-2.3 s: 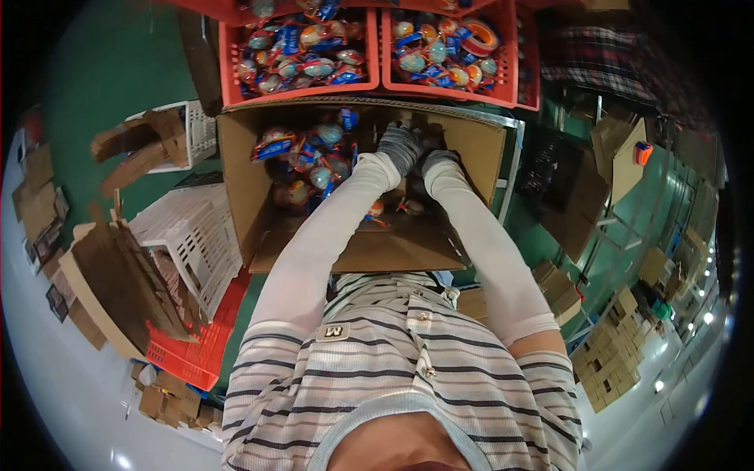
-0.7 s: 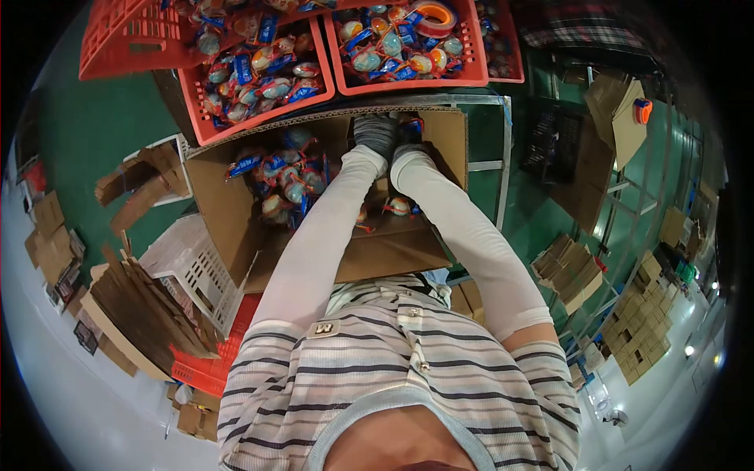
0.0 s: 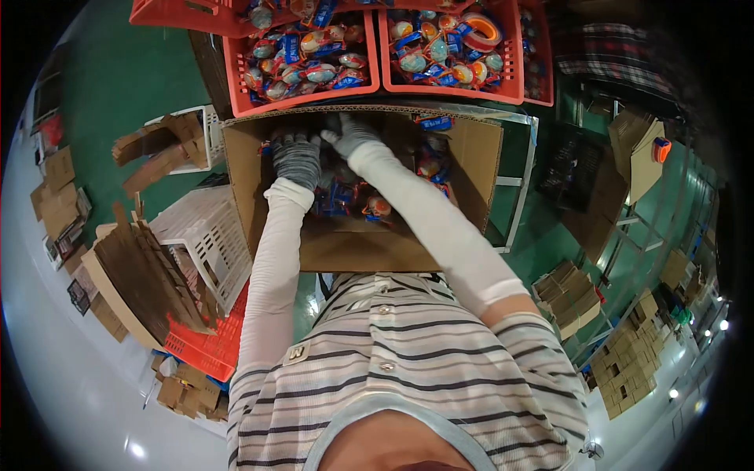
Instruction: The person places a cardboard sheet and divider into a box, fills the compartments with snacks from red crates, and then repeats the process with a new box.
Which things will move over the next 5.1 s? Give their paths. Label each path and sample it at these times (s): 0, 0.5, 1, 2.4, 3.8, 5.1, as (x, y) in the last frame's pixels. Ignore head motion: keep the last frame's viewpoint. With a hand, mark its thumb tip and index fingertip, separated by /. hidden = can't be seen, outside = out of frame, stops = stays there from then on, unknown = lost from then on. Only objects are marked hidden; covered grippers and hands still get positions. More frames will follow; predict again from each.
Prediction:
egg-shaped snack with blue label: (369, 127) (391, 125) (380, 137) (393, 120) stops
left hand: (317, 157)/(312, 136) (312, 159)/(301, 138) (372, 154)/(363, 129) (326, 202)/(336, 171) (417, 190)/(415, 182) (344, 187)/(361, 166)
right hand: (332, 135)/(347, 110) (395, 133)/(396, 111) (409, 129)/(408, 109) (356, 165)/(369, 155) (409, 165)/(413, 149) (365, 210)/(370, 199)

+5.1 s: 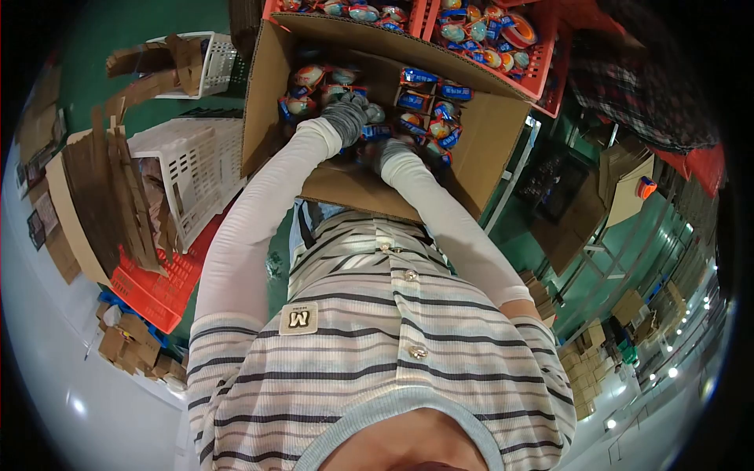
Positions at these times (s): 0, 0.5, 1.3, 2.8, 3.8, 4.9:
egg-shaped snack with blue label: (333, 133) (333, 133) (333, 133) (333, 133) hidden (367, 161)
left hand: (354, 126)/(377, 110) (356, 139)/(376, 114) (377, 110)/(380, 106) (317, 102)/(306, 77) (308, 113)/(304, 81) (366, 168)/(369, 151)
right hand: (369, 154)/(374, 147) (405, 170)/(400, 159) (388, 172)/(391, 160) (376, 140)/(373, 124) (332, 130)/(327, 115) (393, 163)/(389, 163)

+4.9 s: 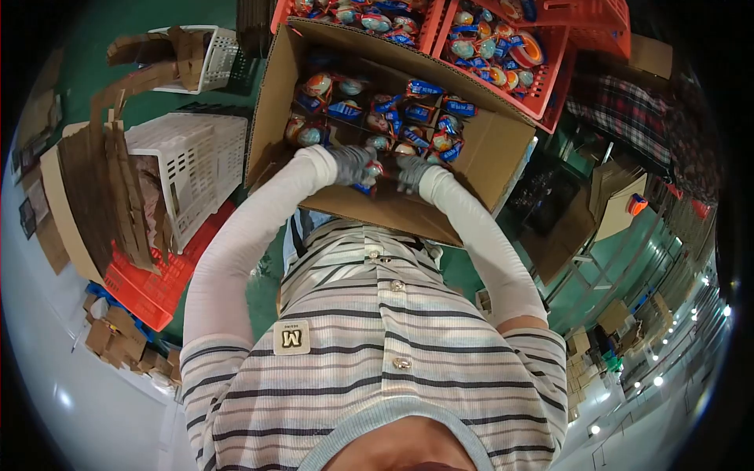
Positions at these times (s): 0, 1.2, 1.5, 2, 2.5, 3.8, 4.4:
egg-shaped snack with blue label: (318, 86) (318, 86) (318, 86) (346, 82) (377, 79) hidden hidden
left hand: (369, 180)/(372, 162) (371, 165)/(366, 165) (324, 119)/(316, 93) (327, 98)/(319, 76) (371, 84)/(372, 63) (308, 121)/(308, 107) (371, 101)/(375, 87)
right hand: (394, 174)/(390, 174) (388, 187)/(388, 178) (371, 110)/(371, 97) (342, 83)/(347, 70) (428, 92)/(420, 76) (402, 81)/(401, 71) (397, 87)/(393, 77)

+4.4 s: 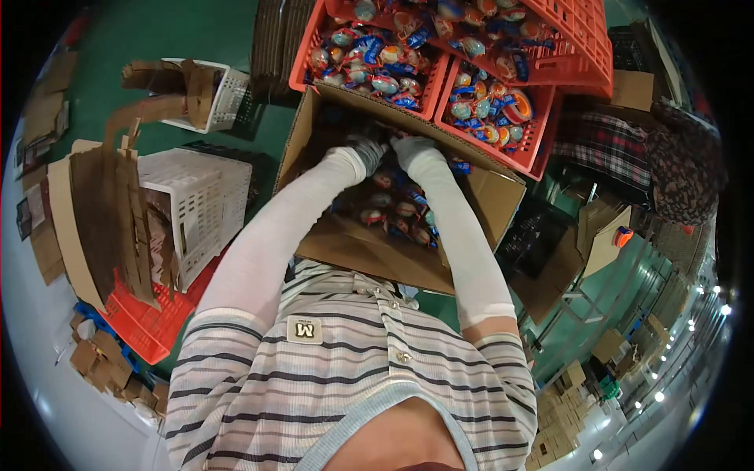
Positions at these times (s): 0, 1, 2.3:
left hand: (378, 161)/(381, 147) (370, 142)/(367, 129) (325, 182)/(321, 174)
right hand: (402, 149)/(398, 139) (386, 158)/(383, 150) (364, 167)/(359, 160)

